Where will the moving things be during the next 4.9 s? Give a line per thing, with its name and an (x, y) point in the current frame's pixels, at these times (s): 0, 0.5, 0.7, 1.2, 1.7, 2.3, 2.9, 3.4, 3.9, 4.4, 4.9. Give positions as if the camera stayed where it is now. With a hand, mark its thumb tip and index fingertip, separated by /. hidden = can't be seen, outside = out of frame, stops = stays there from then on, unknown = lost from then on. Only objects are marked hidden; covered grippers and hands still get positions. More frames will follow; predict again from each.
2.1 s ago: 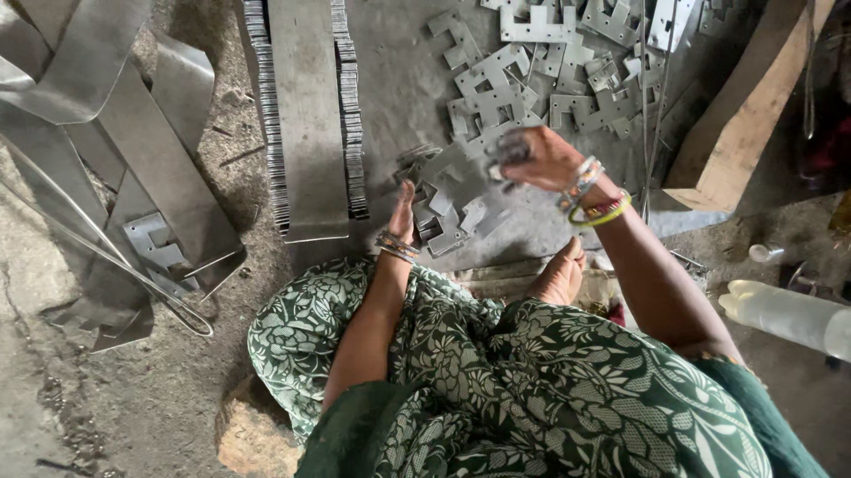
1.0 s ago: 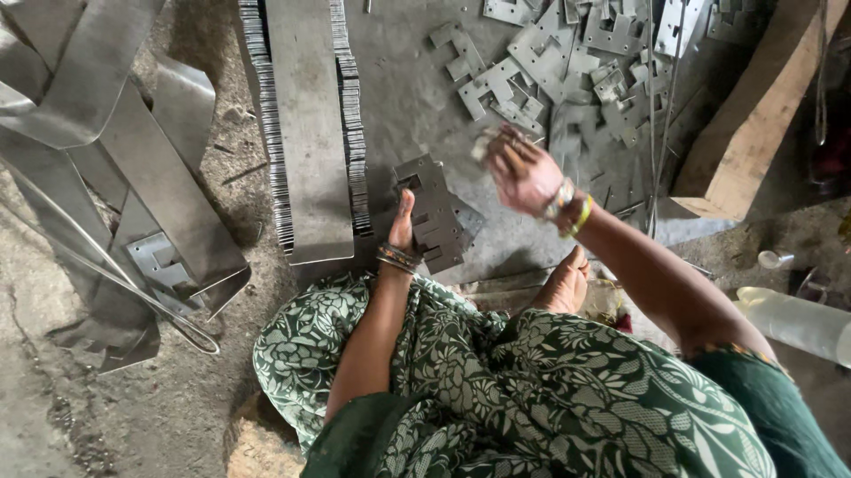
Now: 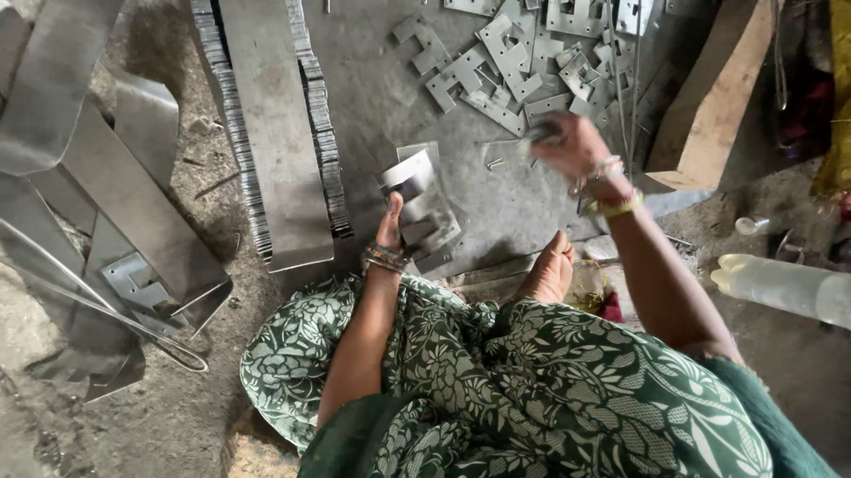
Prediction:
bundle of small dark metal plates: (543, 133) (542, 134) (542, 134) (542, 135) hidden hidden hidden hidden hidden (553, 152) (520, 145)
left hand: (393, 189)/(408, 182) (389, 185)/(402, 176) (377, 185)/(400, 164) (405, 183)/(409, 175) (398, 183)/(423, 181) (402, 186)/(418, 179) (410, 183)/(418, 174) (403, 177)/(413, 165) (400, 179)/(411, 170) (404, 180)/(413, 173) (404, 187)/(426, 185)
right hand: (534, 145)/(536, 128) (537, 130)/(564, 84) (536, 124)/(566, 86) (531, 134)/(539, 117) (504, 148)/(502, 127) (519, 132)/(524, 116) (541, 135)/(532, 98) (533, 156)/(516, 128) (519, 154)/(513, 133) (539, 154)/(541, 140) (511, 151)/(516, 134)

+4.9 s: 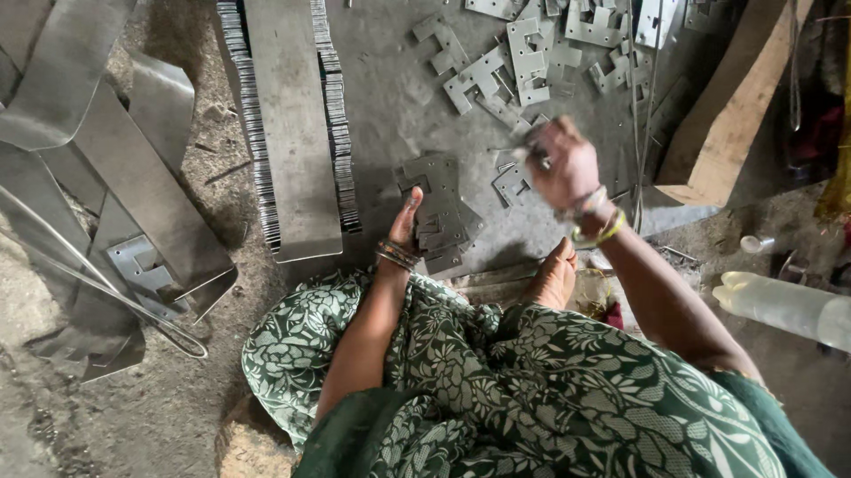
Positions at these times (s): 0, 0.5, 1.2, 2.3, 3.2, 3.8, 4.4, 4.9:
stack of notched metal hinge plates: (436, 208) (438, 201) (346, 137) outside stops
bundle of small dark metal plates: (537, 149) (491, 132) (413, 103) (300, 159) (324, 172) (319, 166) (334, 237) hidden
left hand: (415, 185)/(436, 184) (426, 182)/(448, 180) (361, 149)/(350, 119) (190, 137)/(243, 101) (292, 161)/(286, 159) (298, 152)/(277, 144) (362, 233)/(336, 239) (352, 228)/(330, 229)
right hand: (527, 155)/(533, 137) (553, 166)/(541, 158) (405, 133)/(401, 82) (329, 184)/(318, 104) outside (356, 175)/(342, 115) (328, 143)/(302, 68) (374, 87)/(377, 38)

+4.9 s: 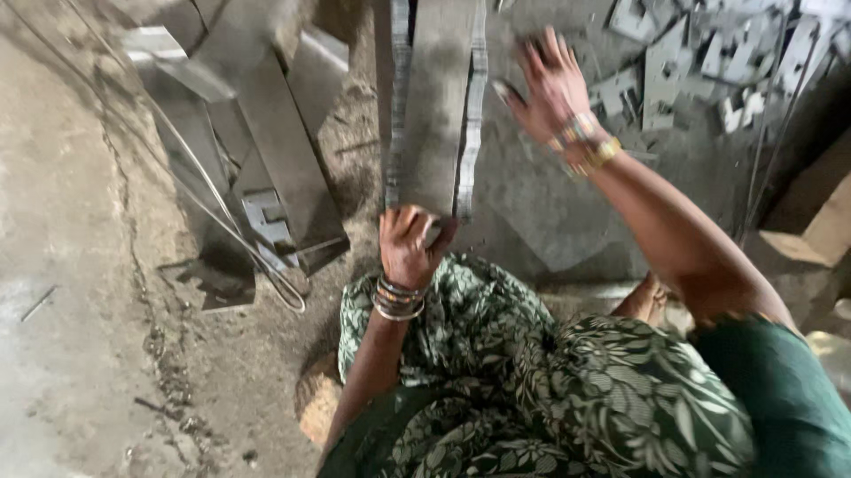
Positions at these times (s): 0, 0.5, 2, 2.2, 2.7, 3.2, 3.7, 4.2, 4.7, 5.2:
bent wire tongs: (774, 126) (774, 126) (729, 154) (738, 156) outside (812, 145) (749, 198) (769, 221) (728, 182) outside
notched metal hinge plate: hidden hidden hidden hidden hidden hidden (522, 234) (520, 230) (529, 228) (545, 217)
left hand: (453, 224)/(432, 221) (432, 229)/(420, 224) (540, 255)/(538, 238) (533, 253)/(530, 237) (525, 243)/(519, 230) (535, 245)/(532, 230) (515, 243)/(515, 220) (500, 252)/(499, 214) (505, 253)/(515, 209) (532, 247)/(526, 204)
right hand: (498, 93)/(515, 46) (538, 179)/(532, 167) (656, 219)/(680, 199) (664, 230)/(692, 209) (745, 85)/(774, 62) (722, 208)/(757, 189) (678, 281)/(712, 260) (691, 289)/(720, 275) (682, 297)/(703, 265) (779, 64)/(746, 98)

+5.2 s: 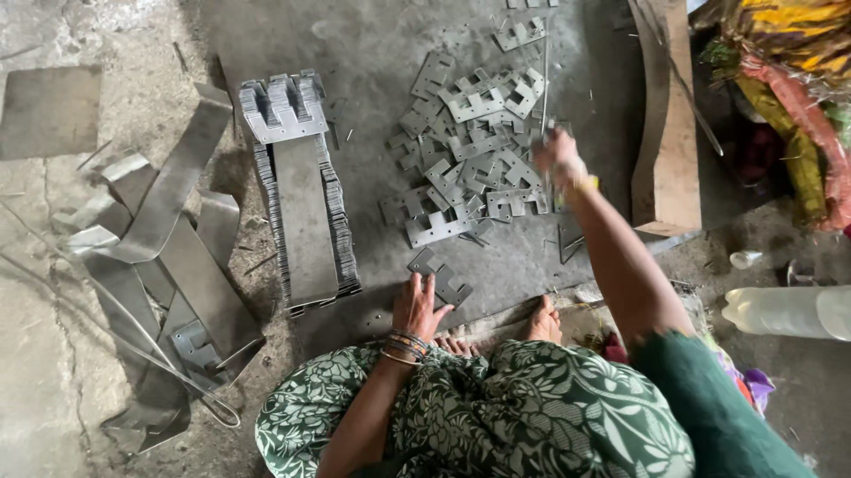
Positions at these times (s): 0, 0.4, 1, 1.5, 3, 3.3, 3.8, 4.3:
bent wire tongs: (545, 80) (494, 141) (509, 158) (438, 173) (616, 164) stops
notched metal hinge plate: (441, 276) (441, 273) (442, 276) (443, 280) (447, 294) stops
stack of notched metal hinge plates: hidden hidden hidden hidden (400, 228) (413, 232) (428, 254) (421, 251)
left hand: (452, 307)/(430, 272) (449, 302)/(432, 269) (449, 294)/(436, 269) (431, 283)/(416, 266) (399, 233)/(397, 219) (418, 225)/(399, 215) (438, 232)/(425, 215) (427, 239)/(421, 230)
right hand: (532, 118)/(532, 143) (524, 217)/(531, 191) (533, 242)/(541, 219) (513, 233)/(510, 213) (500, 239)/(499, 215) (494, 232)/(487, 212) (497, 188)/(488, 166) (493, 200)/(476, 194)

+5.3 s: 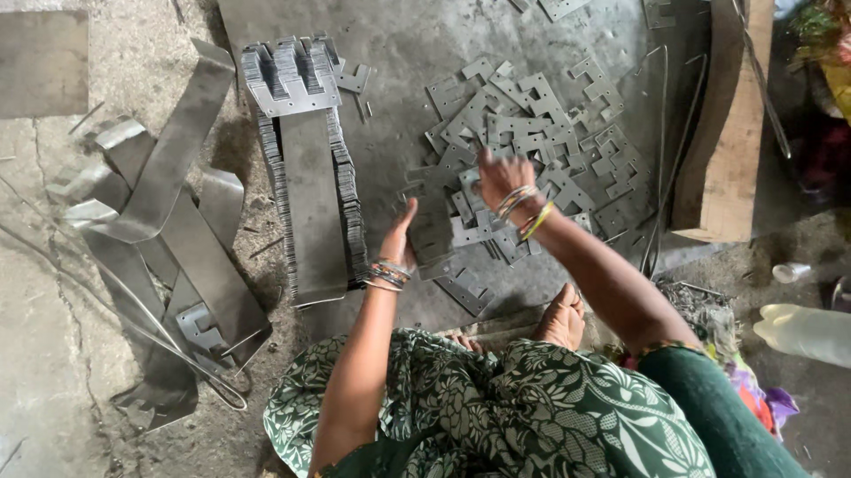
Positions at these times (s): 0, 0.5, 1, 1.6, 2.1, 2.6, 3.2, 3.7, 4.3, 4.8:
stack of notched metal hinge plates: (429, 236) (416, 243) (411, 237) (412, 244) (407, 256) (412, 257) (449, 242) (451, 253) (442, 256) (443, 253)
left hand: (406, 208)/(423, 202) (384, 214)/(405, 209) (383, 219)/(415, 214) (374, 215)/(400, 206) (367, 224)/(403, 218) (390, 230)/(398, 221) (440, 225)/(451, 221) (435, 226)/(455, 224) (440, 244)/(440, 232) (439, 241)/(434, 226)
right hand: (469, 180)/(477, 146) (458, 185)/(437, 150) (467, 179)/(453, 143) (466, 216)/(469, 200) (459, 205)/(442, 183) (465, 192)/(451, 174) (568, 194)/(561, 176) (559, 236)/(554, 228) (532, 192)/(588, 170) (543, 211)/(546, 196)

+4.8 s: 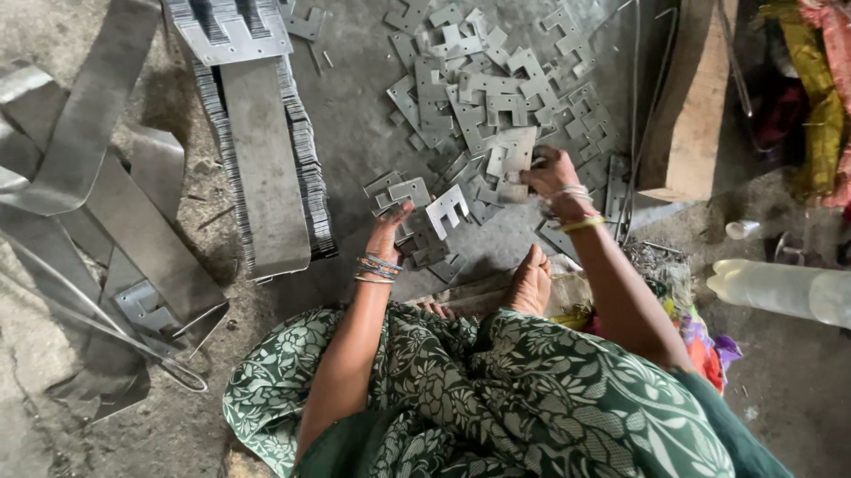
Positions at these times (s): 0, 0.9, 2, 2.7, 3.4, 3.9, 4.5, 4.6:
left hand: (408, 206)/(402, 190) (383, 191)/(405, 197) (388, 187)/(394, 184) (408, 215)/(422, 215) (379, 202)/(408, 204) (381, 196)/(386, 191) (395, 201)/(407, 197) (389, 199)/(413, 201)
right hand: (514, 173)/(518, 157) (495, 166)/(531, 141) (496, 157)/(493, 120) (508, 106)/(492, 67) (493, 125)/(502, 93) (459, 192)/(455, 173) (485, 166)/(482, 150) (469, 168)/(457, 153)

